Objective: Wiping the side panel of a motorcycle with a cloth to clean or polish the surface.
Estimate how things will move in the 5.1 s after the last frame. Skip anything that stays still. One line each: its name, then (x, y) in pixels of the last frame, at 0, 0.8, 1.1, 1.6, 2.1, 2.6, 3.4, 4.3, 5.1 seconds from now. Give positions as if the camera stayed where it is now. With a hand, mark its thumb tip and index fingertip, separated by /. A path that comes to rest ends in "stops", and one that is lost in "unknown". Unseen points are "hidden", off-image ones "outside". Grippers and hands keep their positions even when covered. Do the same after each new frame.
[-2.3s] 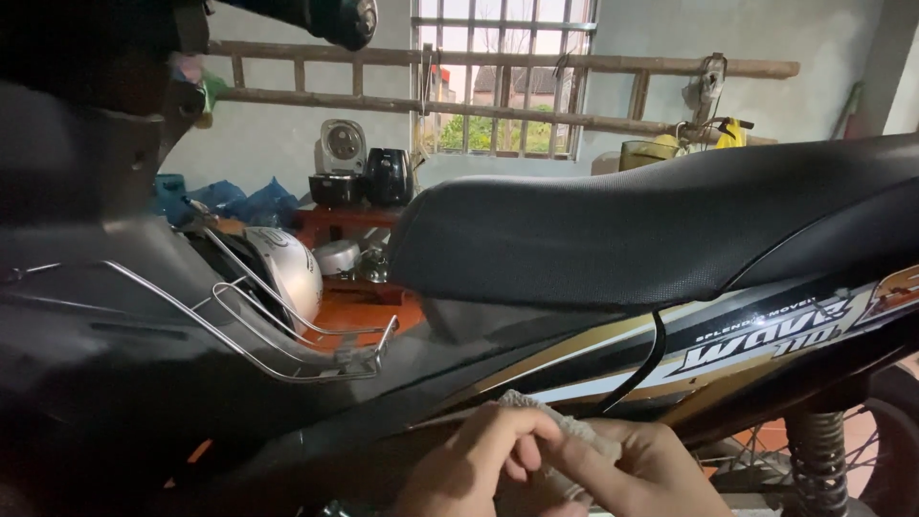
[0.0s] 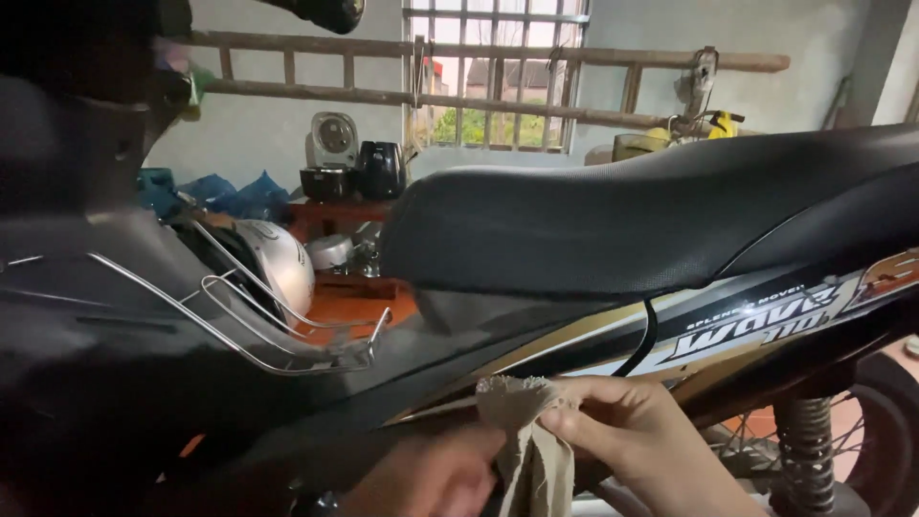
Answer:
off-white cleaning cloth: (528, 448) (535, 463) (528, 472) (495, 432) (512, 430) (518, 428) (504, 420) (504, 456) (506, 456)
left hand: (558, 479)/(553, 404) (533, 411)/(537, 386) (519, 427)/(547, 401) (359, 370)/(378, 376) (373, 370)/(409, 360) (372, 383)/(386, 398) (408, 339)/(389, 326) (461, 465)/(442, 468) (474, 409)/(503, 383)
right hand: (543, 414)/(539, 427) (552, 406)/(535, 441) (537, 417)/(507, 421) (636, 369)/(620, 386) (655, 337)/(644, 335) (656, 337)/(645, 339) (638, 362)/(625, 363) (550, 417)/(546, 426) (532, 431)/(510, 448)

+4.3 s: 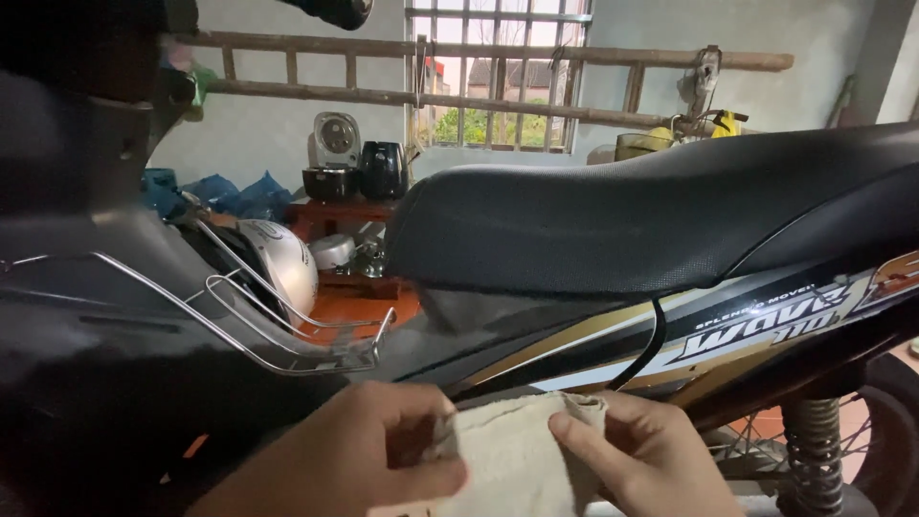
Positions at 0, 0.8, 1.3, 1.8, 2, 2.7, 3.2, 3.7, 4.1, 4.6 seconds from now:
off-white cleaning cloth: (510, 462) (511, 463) (524, 487) (520, 478) (486, 467) (451, 432) (463, 426) (484, 446) (535, 457) (558, 406)
left hand: (467, 472)/(448, 475) (480, 416)/(508, 389) (532, 438)/(545, 437) (526, 475)/(536, 426) (390, 432)/(408, 395) (292, 317)/(304, 354) (351, 307)/(363, 321) (328, 336)/(336, 379) (487, 350)/(485, 378) (555, 420)/(542, 418)
right hand: (555, 423)/(550, 432) (537, 437)/(514, 454) (549, 424)/(533, 461) (534, 436)/(496, 466) (597, 402)/(593, 452) (637, 376)/(623, 387) (619, 371)/(616, 394) (652, 369)/(648, 396) (587, 393)/(571, 413) (571, 407)/(535, 416)

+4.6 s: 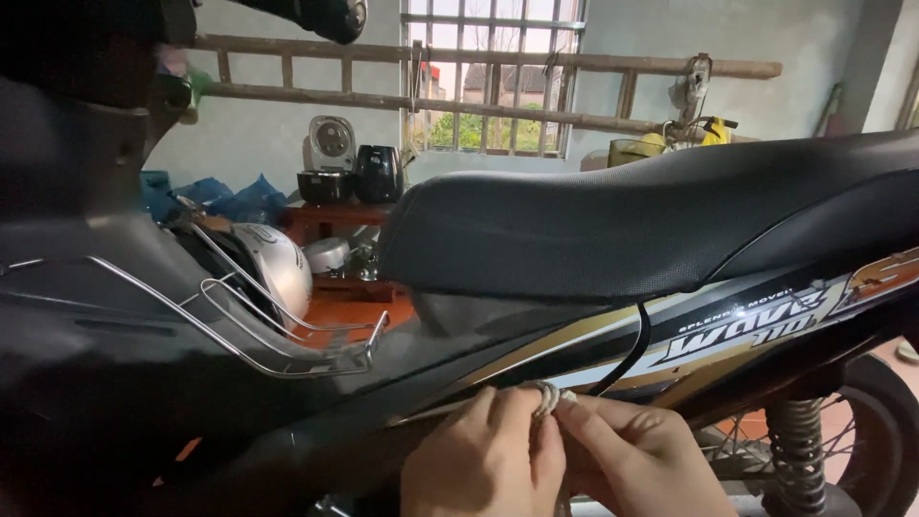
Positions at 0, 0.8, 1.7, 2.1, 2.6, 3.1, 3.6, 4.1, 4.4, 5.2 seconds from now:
off-white cleaning cloth: (550, 405) (559, 404) (561, 456) (587, 457) (566, 456) (504, 459) (497, 478) (546, 457) (503, 439) (516, 403)
left hand: (547, 418)/(534, 417) (552, 437)/(561, 425) (497, 516)/(508, 461) outside/(543, 484) (502, 498)/(494, 477) (447, 418)/(428, 429) (428, 437)/(426, 449) (509, 466)/(481, 483) (438, 477)/(458, 409) (454, 427)/(459, 380)
right hand: (562, 406)/(527, 415) (560, 414)/(544, 419) (598, 388)/(580, 383) (611, 379)/(598, 370) (611, 384)/(597, 372) (578, 398)/(569, 420) (575, 445)/(574, 450) (594, 374)/(597, 403) (585, 437)/(566, 408) (577, 439)/(574, 394)

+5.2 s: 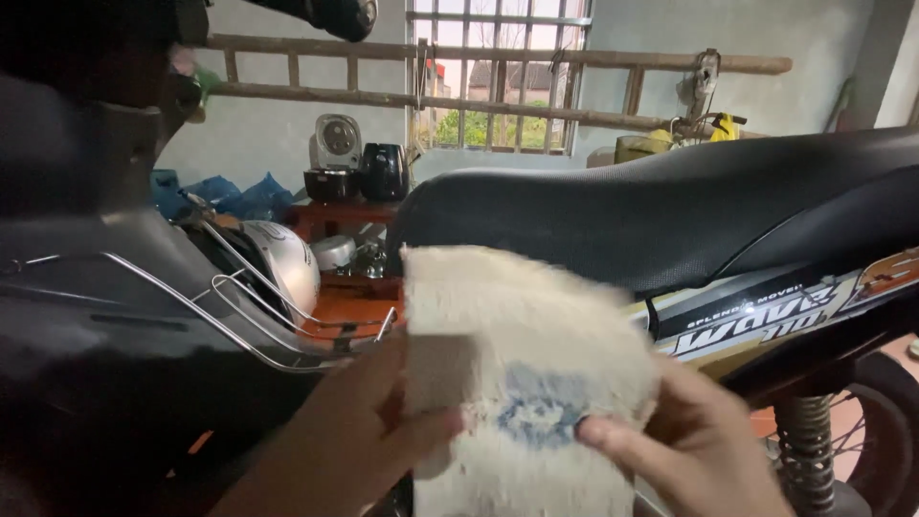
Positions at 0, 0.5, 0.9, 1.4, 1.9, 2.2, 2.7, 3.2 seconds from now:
off-white cleaning cloth: (524, 395) (525, 456) (523, 459) (512, 458) (500, 433) (524, 465) (529, 456) (346, 370)
left hand: (462, 417)/(467, 372) (434, 408)/(483, 395) (415, 410)/(450, 425) (409, 426)/(446, 441) (452, 401)/(448, 382) (519, 434)/(537, 407) (494, 462)/(500, 468) (351, 367)/(375, 367)
right hand: (584, 431)/(581, 387) (590, 406)/(594, 403) (613, 407)/(635, 419) (605, 412)/(594, 434) (579, 420)/(589, 393) (542, 483)/(515, 412) (545, 419)/(516, 407) (638, 379)/(660, 329)

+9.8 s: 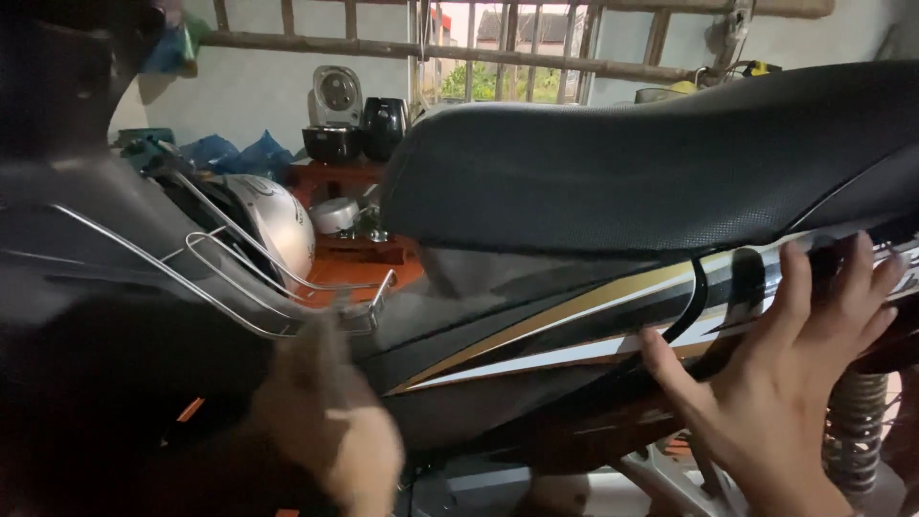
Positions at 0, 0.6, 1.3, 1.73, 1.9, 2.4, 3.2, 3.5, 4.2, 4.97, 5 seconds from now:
off-white cleaning cloth: (313, 366) (386, 404) (376, 423) (369, 420) (448, 371) (448, 378) (385, 407) (328, 434) (393, 397) (518, 366) (523, 366)
left hand: (323, 318)/(343, 343) (447, 418)/(436, 370) (411, 441)/(431, 406) (421, 430)/(430, 393) (496, 393)/(510, 340) (498, 402)/(508, 343) (447, 415)/(406, 352) (375, 445)/(352, 403) (443, 406)/(432, 354) (464, 302)/(522, 291) (469, 302)/(536, 292)
right hand: (651, 336)/(787, 246) (627, 414)/(726, 257) (631, 443)/(693, 280) (628, 443)/(679, 285) (627, 439)/(675, 283) (628, 443)/(674, 285) (626, 435)/(677, 283) (626, 436)/(683, 283) (633, 442)/(685, 288) (570, 441)/(586, 384) (536, 457)/(545, 410)

